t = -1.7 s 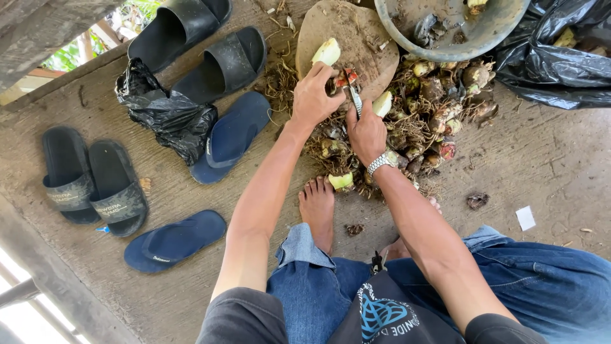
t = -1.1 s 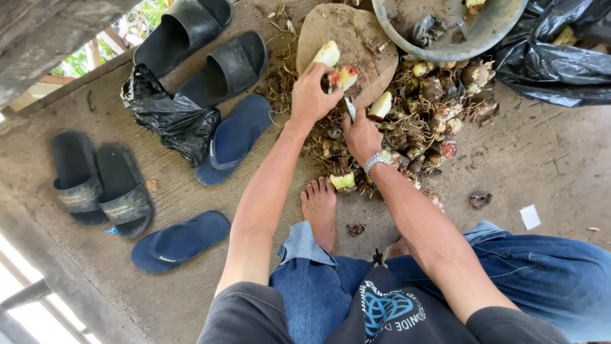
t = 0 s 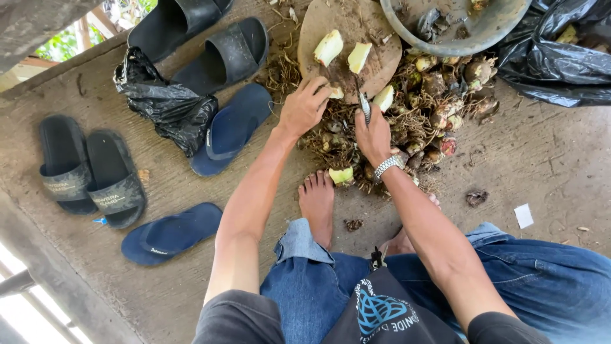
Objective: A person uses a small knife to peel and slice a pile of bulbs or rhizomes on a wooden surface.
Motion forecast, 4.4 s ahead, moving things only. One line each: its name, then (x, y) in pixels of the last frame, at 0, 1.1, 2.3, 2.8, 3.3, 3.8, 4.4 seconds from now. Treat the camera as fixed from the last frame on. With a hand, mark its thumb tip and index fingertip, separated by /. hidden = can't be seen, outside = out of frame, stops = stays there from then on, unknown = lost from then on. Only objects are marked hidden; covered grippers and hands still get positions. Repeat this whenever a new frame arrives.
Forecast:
small utility knife: (364, 103) (357, 91) (351, 97) (354, 95) (357, 96) (347, 100) (346, 101)
left hand: (327, 96)/(328, 92) (333, 104)/(338, 87) (326, 100)/(321, 83) (320, 99)/(327, 78) (317, 85)/(334, 77) (308, 82)/(330, 79) (312, 88)/(333, 80)
right hand: (358, 110)/(364, 111) (337, 108)/(346, 106) (338, 105)/(341, 111) (346, 102)/(349, 108) (342, 100)/(346, 104) (347, 107)/(355, 107) (346, 109)/(355, 110)

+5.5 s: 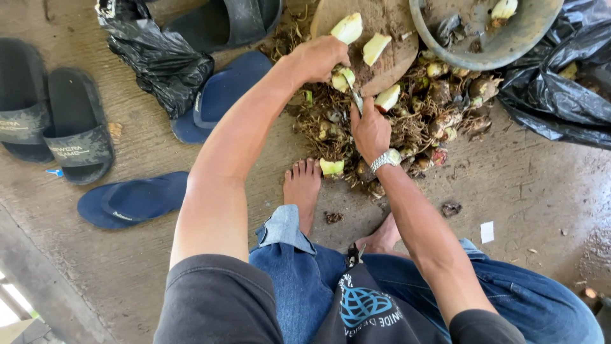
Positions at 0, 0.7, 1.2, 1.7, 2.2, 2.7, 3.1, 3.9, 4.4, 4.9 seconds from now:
small utility knife: (356, 97) (362, 115) (353, 98) (360, 107) (365, 120) (370, 119) (377, 113) (382, 94) (369, 106) (365, 102)
pale green bulb half: (343, 79) (338, 82) (342, 82) (343, 81) (399, 72) hidden hidden hidden hidden (479, 20)
cream cut bulb half: (376, 48) (376, 48) (376, 48) (376, 48) (370, 60) (365, 72) (364, 77) (352, 91) (345, 88) (346, 90)
left hand: (325, 68)/(346, 65) (322, 79)/(343, 64) (325, 82)/(346, 68) (330, 82)/(348, 65) (363, 69)/(371, 59) (343, 66)/(366, 49) (348, 68)/(360, 63) (340, 102)/(358, 74) (331, 89)/(347, 83) (328, 88)/(345, 80)
right hand: (355, 105)/(365, 109) (361, 122)/(372, 120) (351, 105)/(362, 110) (359, 116)/(371, 109) (363, 123)/(375, 124) (368, 122)/(379, 118) (374, 119)/(380, 119) (361, 105)/(368, 103) (365, 110)/(372, 116) (364, 108)/(374, 113)

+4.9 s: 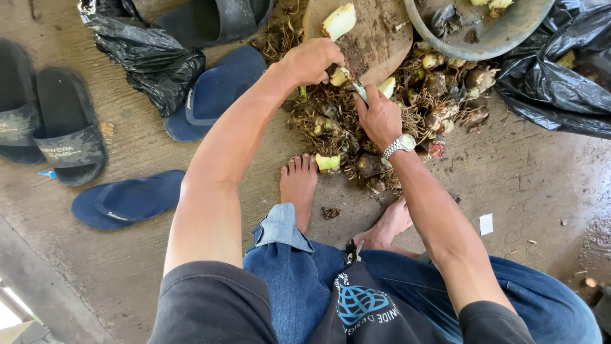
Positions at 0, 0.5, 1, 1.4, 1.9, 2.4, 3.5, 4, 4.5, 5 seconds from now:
small utility knife: (358, 89) (356, 89) (365, 100) (355, 90) (360, 94) (355, 93) (365, 104) (370, 108) (369, 105) (376, 108)
cream cut bulb half: (339, 76) (337, 77) (337, 74) (337, 72) (339, 72) (339, 70) (339, 70) (455, 3) hidden hidden
large pale bulb wedge: (339, 21) (339, 21) (339, 21) (339, 21) (339, 21) (339, 21) (339, 21) (339, 39) (339, 57) (340, 58)
left hand: (320, 75)/(338, 66) (319, 74)/(329, 68) (318, 74)/(334, 67) (316, 70)/(334, 64) (322, 72)/(337, 62) (321, 77)/(335, 57) (322, 78)/(339, 59) (385, 11)/outside (330, 68)/(343, 44) (335, 72)/(339, 46)
right hand: (358, 94)/(368, 99) (357, 94)/(367, 97) (363, 104)/(374, 111) (353, 93)/(364, 100) (358, 97)/(371, 100) (354, 98)/(365, 106) (362, 106)/(375, 112) (371, 113)/(383, 115) stops

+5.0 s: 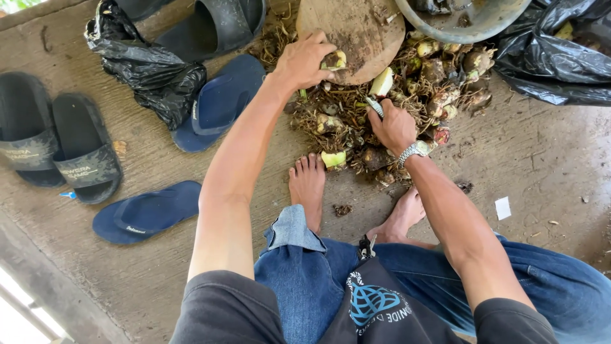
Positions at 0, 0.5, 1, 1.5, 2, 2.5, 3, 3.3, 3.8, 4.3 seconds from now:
small utility knife: (374, 106) (364, 73) (362, 82) (352, 83) (352, 85) (358, 92) (352, 85) (349, 85) (361, 95) (355, 71)
large pale bulb wedge: (334, 61) (341, 72) (335, 71) (331, 73) (330, 73) (331, 73) (334, 74) stops
left hand: (331, 75)/(332, 50) (322, 69)/(336, 62) (316, 71)/(334, 52) (312, 66)/(331, 57) (313, 63)/(329, 58) (312, 68)/(330, 57) (315, 63)/(333, 57) (319, 69)/(334, 57) (320, 65)/(333, 57) (315, 63)/(323, 62)
right hand: (370, 107)/(384, 115) (348, 82)/(350, 85) (354, 83)/(357, 84) (351, 87)/(360, 88) (352, 88)/(363, 89) (357, 96)/(367, 101) (352, 89)/(361, 89) (348, 86)/(358, 83) (358, 97)/(371, 100) (329, 83)/(347, 78)

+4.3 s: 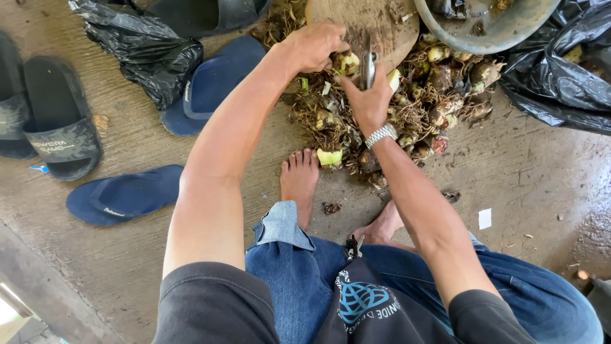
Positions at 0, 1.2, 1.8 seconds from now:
small utility knife: (368, 67) (361, 103) (365, 81)
right hand: (340, 76)/(359, 72) (357, 104)/(362, 107) (364, 82)/(376, 88)

